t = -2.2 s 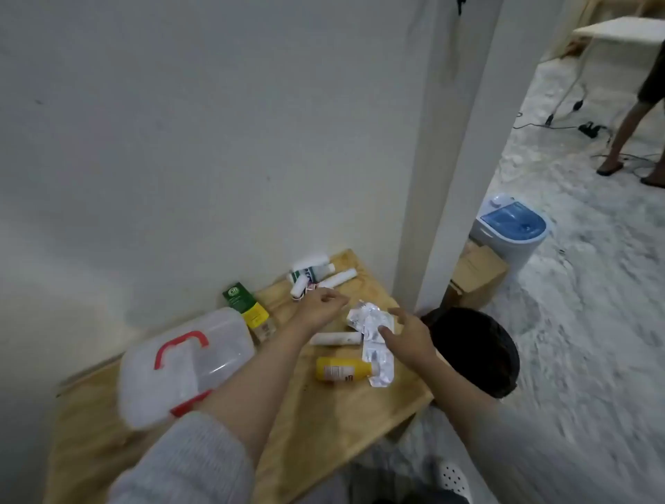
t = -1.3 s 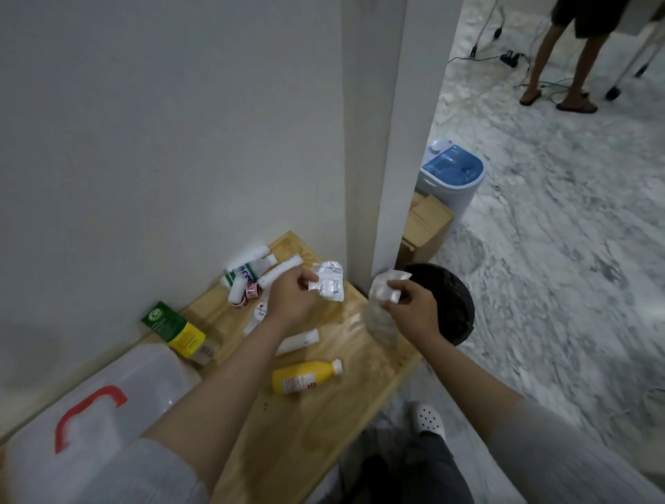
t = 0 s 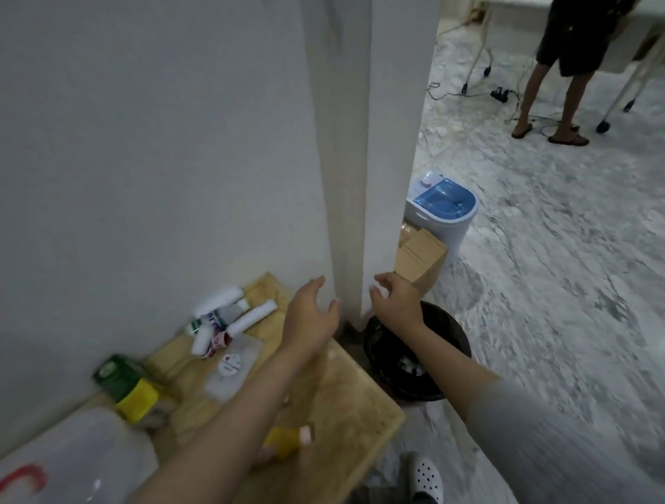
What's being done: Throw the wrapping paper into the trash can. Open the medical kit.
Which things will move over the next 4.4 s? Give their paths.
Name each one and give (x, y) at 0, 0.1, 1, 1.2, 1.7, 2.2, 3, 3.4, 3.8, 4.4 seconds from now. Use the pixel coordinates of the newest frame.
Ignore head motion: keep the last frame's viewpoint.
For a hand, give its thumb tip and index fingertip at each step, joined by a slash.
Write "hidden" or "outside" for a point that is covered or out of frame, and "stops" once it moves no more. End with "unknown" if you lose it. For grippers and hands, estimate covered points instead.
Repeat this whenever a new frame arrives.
white medical kit with red handle: (68, 468) (68, 468) (68, 468) (69, 476) (79, 452) (76, 449) (77, 446) (74, 452) (72, 451) (69, 443)
left hand: (337, 295)/(322, 273) (283, 299)/(267, 275) outside outside outside outside outside outside outside outside
right hand: (371, 287)/(375, 278) (330, 277)/(337, 265) outside outside outside outside outside outside outside outside

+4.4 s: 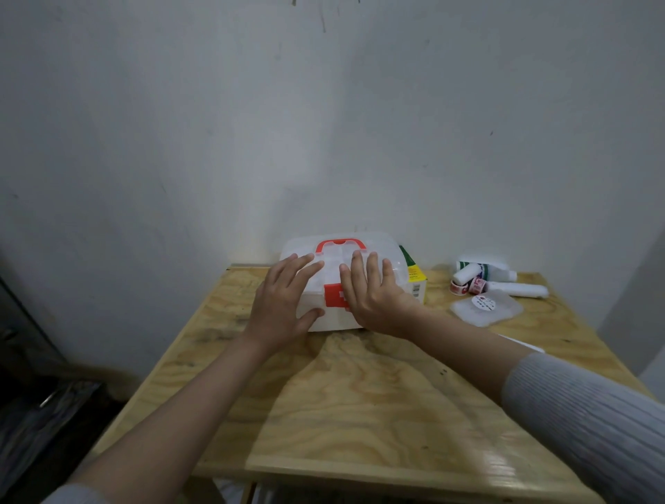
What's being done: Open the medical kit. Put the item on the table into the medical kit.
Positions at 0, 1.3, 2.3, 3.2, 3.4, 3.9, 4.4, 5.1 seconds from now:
green and yellow medicine box: (414, 273) (414, 273) (414, 273) (414, 273) (414, 273) (414, 273) (414, 273) (439, 236)
left hand: (323, 308)/(317, 263) (315, 290)/(317, 251) (329, 287)/(300, 231) (327, 306)/(282, 229) (328, 306)/(287, 229) (318, 282)/(284, 250) stops
right hand: (348, 289)/(345, 260) (358, 280)/(345, 251) (374, 250)/(388, 233) (378, 239)/(395, 215) (388, 210)/(412, 180) (377, 209)/(405, 181) (434, 250)/(429, 240) (462, 250)/(466, 239)

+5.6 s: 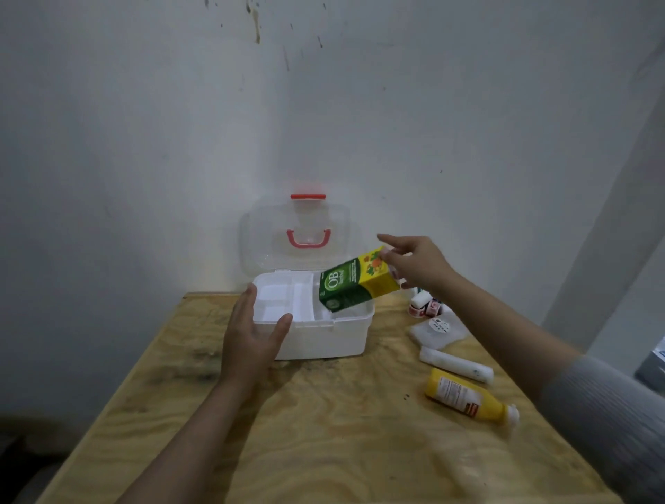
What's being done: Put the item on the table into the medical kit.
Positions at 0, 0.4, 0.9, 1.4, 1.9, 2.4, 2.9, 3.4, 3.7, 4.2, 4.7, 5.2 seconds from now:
green and yellow medicine box: (359, 280) (339, 295) (328, 303) stops
flat translucent packet with round sticker: (439, 329) (439, 329) (439, 329) (439, 329) (439, 329) (447, 325) (388, 262) (329, 281) (320, 286) (318, 288) hidden hidden
left hand: (288, 314)/(254, 283) (288, 315)/(267, 290) (289, 317)/(270, 292) (288, 316)/(270, 289) (315, 306)/(286, 268) (315, 309)/(287, 281) (316, 309)/(287, 274) (310, 316)/(279, 277) stops
right hand: (383, 249)/(377, 237) (341, 293)/(343, 266) (333, 309)/(348, 298) (335, 286)/(339, 274) (466, 325)/(460, 308) (453, 350)/(449, 327) (392, 287)/(392, 263) (333, 298)/(342, 280) (322, 306)/(335, 286) (322, 301)/(325, 295) (422, 281)/(420, 272) (451, 300)/(451, 293)

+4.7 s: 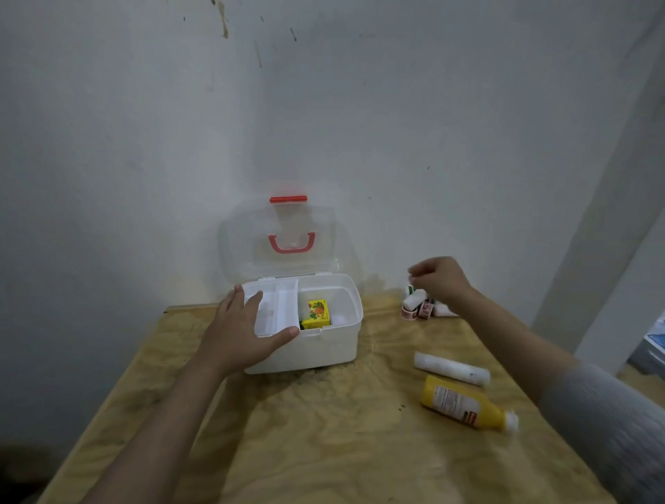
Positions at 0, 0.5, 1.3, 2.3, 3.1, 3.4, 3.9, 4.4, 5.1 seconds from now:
white bottle with green label: (433, 295) (431, 294) (367, 260) (312, 314) stops
long white gauze roll: (452, 369) (452, 369) (452, 369) (452, 369) (464, 327) (474, 331) (419, 278) (344, 300) (340, 300)
long white gauze roll: (446, 311) (446, 311) (446, 311) hidden (454, 313) (463, 315) (407, 262) (337, 292) (331, 295)
right hand: (413, 283)/(411, 274) (444, 300)/(444, 292) (393, 242)/(390, 229) (439, 344)/(434, 332) (468, 331)/(464, 323) (476, 340)/(473, 328) (425, 279)/(414, 253) (353, 284)/(331, 277) (344, 288)/(327, 254)

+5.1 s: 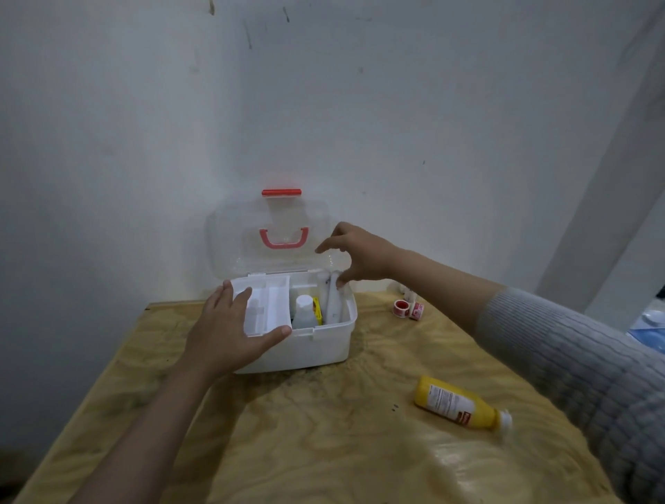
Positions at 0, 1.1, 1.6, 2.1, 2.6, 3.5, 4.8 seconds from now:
long white gauze roll: (334, 299) (337, 280) stops
yellow bottle with white cap: (459, 405) (409, 319) (339, 291) (334, 307) stops
pair of red and white tape rolls: (408, 309) (408, 309) (408, 309) (408, 309) (410, 309) (401, 308) (383, 279)
right hand: (336, 285)/(319, 250) (421, 321)/(430, 303) (344, 284)/(336, 259) (341, 304)/(331, 281) (414, 314)/(410, 295) (412, 305)/(394, 296) (390, 280)/(382, 274)

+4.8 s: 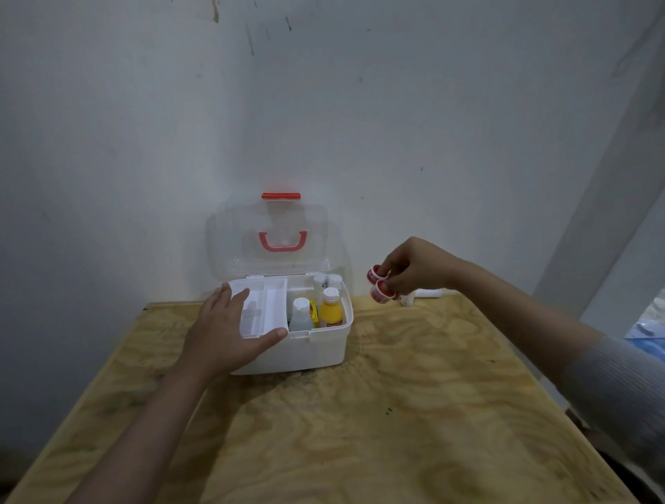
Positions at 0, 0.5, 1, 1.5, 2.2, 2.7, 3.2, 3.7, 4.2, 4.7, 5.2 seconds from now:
pair of red and white tape rolls: (379, 284) (262, 272) (245, 296) stops
short white bandage roll: (406, 299) (406, 299) (406, 299) (406, 299) (409, 293) (351, 250) (233, 320) (238, 323) stops
thick white bandage roll: (426, 293) (426, 293) (426, 293) (426, 293) (426, 293) (426, 293) (426, 293) (426, 293) (421, 296) (352, 260) (249, 317)
left hand: (284, 330)/(246, 285) (277, 323)/(232, 277) (276, 327)/(232, 291) (245, 317)/(226, 290) (240, 324)/(223, 292) stops
right hand: (387, 284)/(379, 279) (265, 273)/(263, 262) (255, 287)/(238, 283) (322, 272)/(307, 270) (407, 295)/(408, 284) (356, 253)/(358, 244) (238, 318)/(244, 303) (415, 286)/(414, 272) (418, 292)/(418, 290) (341, 246)/(349, 251) (265, 287)/(279, 273)

